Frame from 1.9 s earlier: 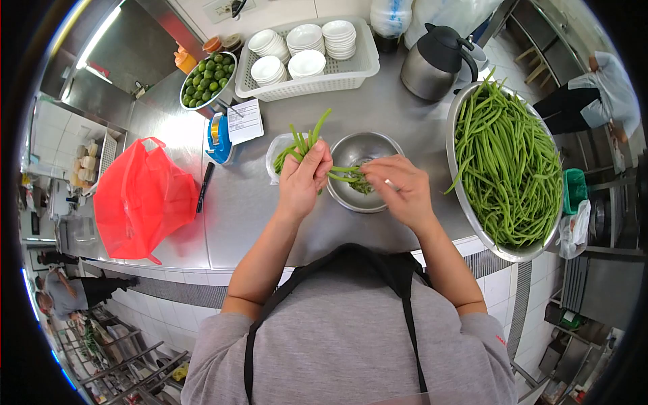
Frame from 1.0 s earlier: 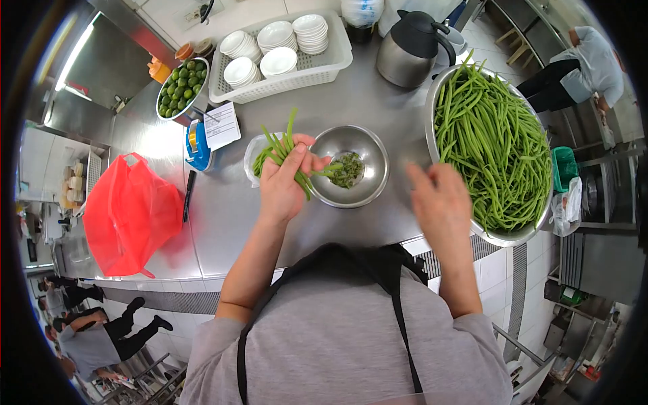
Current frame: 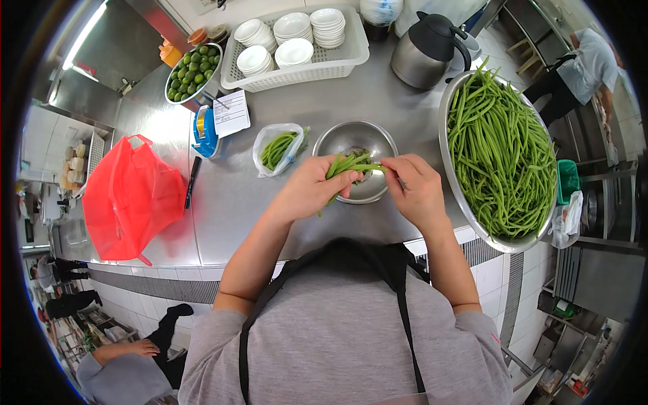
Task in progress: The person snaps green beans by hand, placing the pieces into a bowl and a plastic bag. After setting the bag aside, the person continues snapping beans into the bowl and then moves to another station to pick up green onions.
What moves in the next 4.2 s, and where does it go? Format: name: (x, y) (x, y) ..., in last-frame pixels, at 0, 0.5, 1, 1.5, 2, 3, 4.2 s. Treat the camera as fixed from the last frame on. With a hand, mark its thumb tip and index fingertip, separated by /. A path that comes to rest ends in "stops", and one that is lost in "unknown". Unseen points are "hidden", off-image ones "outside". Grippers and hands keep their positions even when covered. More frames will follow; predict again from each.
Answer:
bunch of green beans: (344, 168) (323, 156) (322, 161) (312, 160) (343, 170) (335, 163) (341, 174)
left hand: (356, 172)/(358, 177) (323, 130)/(336, 131) (312, 134)/(323, 133) (319, 149)/(319, 146) (368, 171)/(379, 152) (347, 162)/(349, 174) (340, 176)/(332, 185)
right hand: (390, 164)/(387, 157) (357, 172)/(355, 166) (400, 165)/(402, 160) (501, 177)/(504, 173) (460, 164)/(472, 156) (380, 167)/(381, 162) (371, 161)/(370, 156)

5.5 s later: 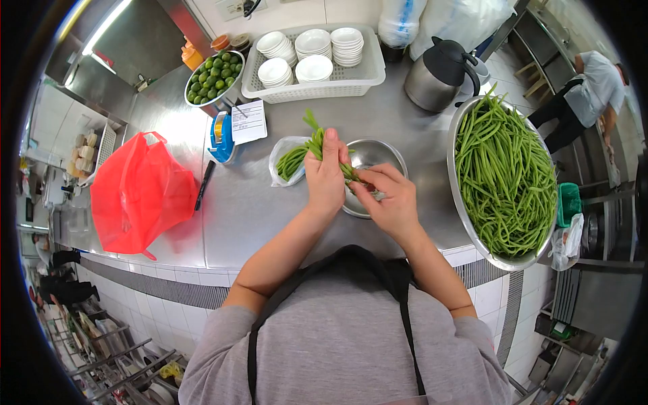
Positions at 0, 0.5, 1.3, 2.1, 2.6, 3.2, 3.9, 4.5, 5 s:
bunch of green beans: (326, 154) (332, 160) (320, 160) (329, 149) (328, 118) (292, 163) (299, 140) stops
small clear plastic bag: (289, 161) (289, 161) (289, 161) (289, 161) (289, 161) (281, 170) (284, 157) (291, 145) (305, 137)
left hand: (326, 127)/(339, 151) (334, 137)/(348, 153) (306, 132)/(318, 141) (323, 140)/(329, 135) (286, 162)/(263, 134) (268, 165)/(266, 156) (271, 174)/(271, 168) (274, 153)/(265, 137) (288, 134)/(285, 134)
right hand: (358, 181)/(358, 169) (363, 175)/(364, 170) (366, 181)/(368, 178) (362, 139)/(344, 121) (295, 100)/(294, 119) (281, 168)/(283, 161) (297, 125)/(295, 120) (307, 127)/(311, 124) (338, 135)/(344, 136)

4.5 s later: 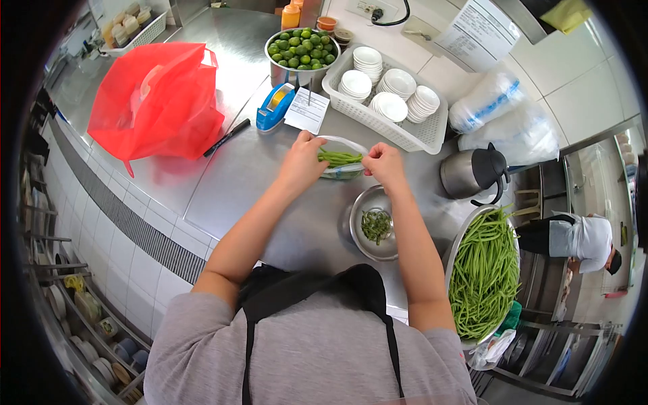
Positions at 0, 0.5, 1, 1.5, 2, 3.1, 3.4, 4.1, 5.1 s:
small clear plastic bag: (341, 159) (380, 167) (394, 171) stops
bunch of green beans: hidden hidden hidden hidden (486, 276) (466, 268) (457, 258) (427, 196) (363, 190)
single green bean: hidden hidden hidden hidden hidden hidden (495, 280) (458, 263) (404, 196)
curved green bean: hidden hidden hidden hidden hidden hidden hidden (449, 214) (426, 216)
left hand: (324, 157)/(325, 138) (348, 149)/(345, 147) (414, 235)/(401, 235) (411, 256)/(400, 253) (421, 272)/(414, 272) (477, 281)/(473, 282) (472, 266)/(466, 272) (449, 200)/(454, 202) (389, 191)/(393, 184)
right hand: (364, 154)/(368, 153) (402, 183)/(404, 186) (473, 291)/(489, 281) (477, 270)/(490, 269) (486, 289)/(488, 288) (494, 274)/(500, 267) (515, 291)/(525, 288) (482, 266)/(498, 253) (415, 217)/(416, 213)

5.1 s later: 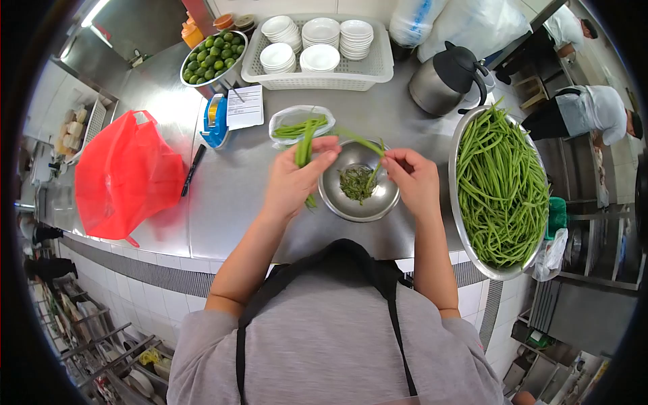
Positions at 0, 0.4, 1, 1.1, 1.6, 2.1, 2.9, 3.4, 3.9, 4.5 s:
bunch of green beans: (305, 160) (312, 162) (310, 157) (310, 157) (279, 158) (314, 181) (343, 182) (345, 186) (348, 185) (348, 195)
single green bean: (361, 142) (353, 150) (334, 157) (335, 157) hidden hidden hidden hidden hidden hidden
left hand: (331, 147)/(336, 138) (338, 150)/(343, 135) (333, 140)/(326, 145) (336, 141)/(328, 147) (286, 133)/(296, 128) (332, 168)/(338, 179) (338, 185)/(331, 181) (336, 184)/(336, 174) (336, 184)/(340, 172) (347, 198)/(343, 189)
right hand: (384, 158)/(385, 153) (362, 177)/(355, 176) (355, 176)/(350, 170) (348, 182)/(345, 179) (376, 171)/(376, 161) (372, 166)/(366, 160) (372, 183)/(373, 175) (376, 176)/(379, 168) (378, 183)/(377, 170) (371, 199)/(371, 192)

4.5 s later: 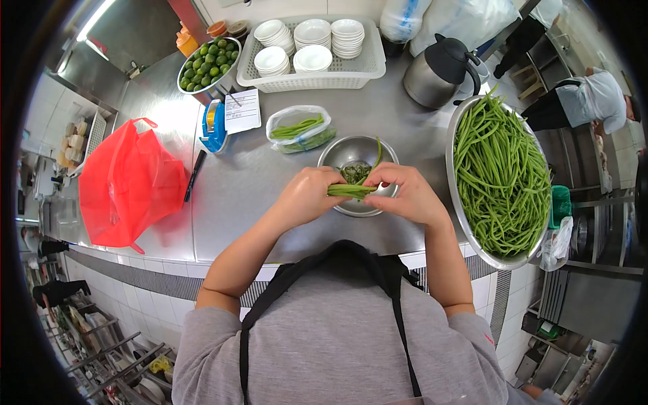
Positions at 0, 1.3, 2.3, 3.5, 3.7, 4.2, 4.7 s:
bunch of green beans: (346, 190) (339, 174) (343, 166) (323, 157) (316, 153) (323, 151) (321, 149)
left hand: (345, 193)/(341, 184) (336, 161)/(345, 175) (348, 157)/(349, 175) (316, 133)/(333, 139) (306, 133)/(326, 138) (318, 130)/(334, 138) (310, 127)/(328, 135)
right hand: (369, 192)/(368, 185) (383, 156)/(381, 161) (370, 185)/(356, 172) (348, 192)/(351, 181) (342, 199)/(346, 190) (341, 189)/(344, 190) (351, 175)/(353, 176)

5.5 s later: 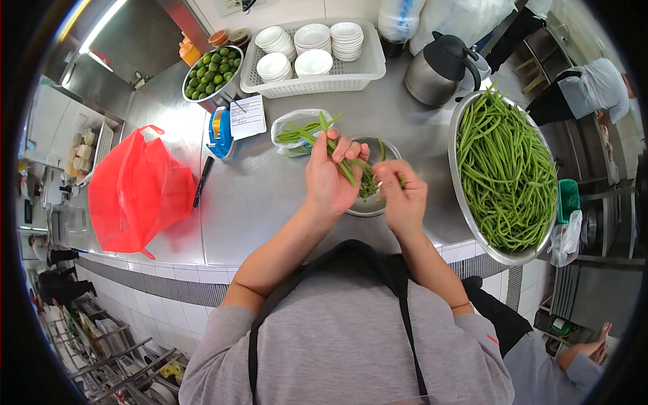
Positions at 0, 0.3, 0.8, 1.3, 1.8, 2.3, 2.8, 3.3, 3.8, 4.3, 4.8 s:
bunch of green beans: (332, 150) (333, 150) (333, 156) (351, 183) (349, 177) (360, 172) (359, 175) (334, 158) (326, 164) (309, 158) (352, 161)
left hand: (320, 129)/(329, 135) (320, 128)/(330, 133) (318, 126)/(328, 135) (349, 178)/(350, 199) (351, 157)/(367, 150) (363, 177)/(365, 175) (356, 183)/(356, 184) (334, 146)/(349, 130) (323, 143)/(335, 137) (318, 143)/(332, 138) (375, 164)/(377, 162)
right hand: (376, 168)/(376, 166) (383, 174)/(387, 163) (362, 183)/(363, 178) (386, 140)/(370, 150) (388, 155)/(380, 167) (375, 173)/(367, 157) (386, 168)/(381, 152) (367, 188)/(368, 180) (384, 167)/(383, 165) (361, 190)/(361, 187) (397, 127)/(372, 136)

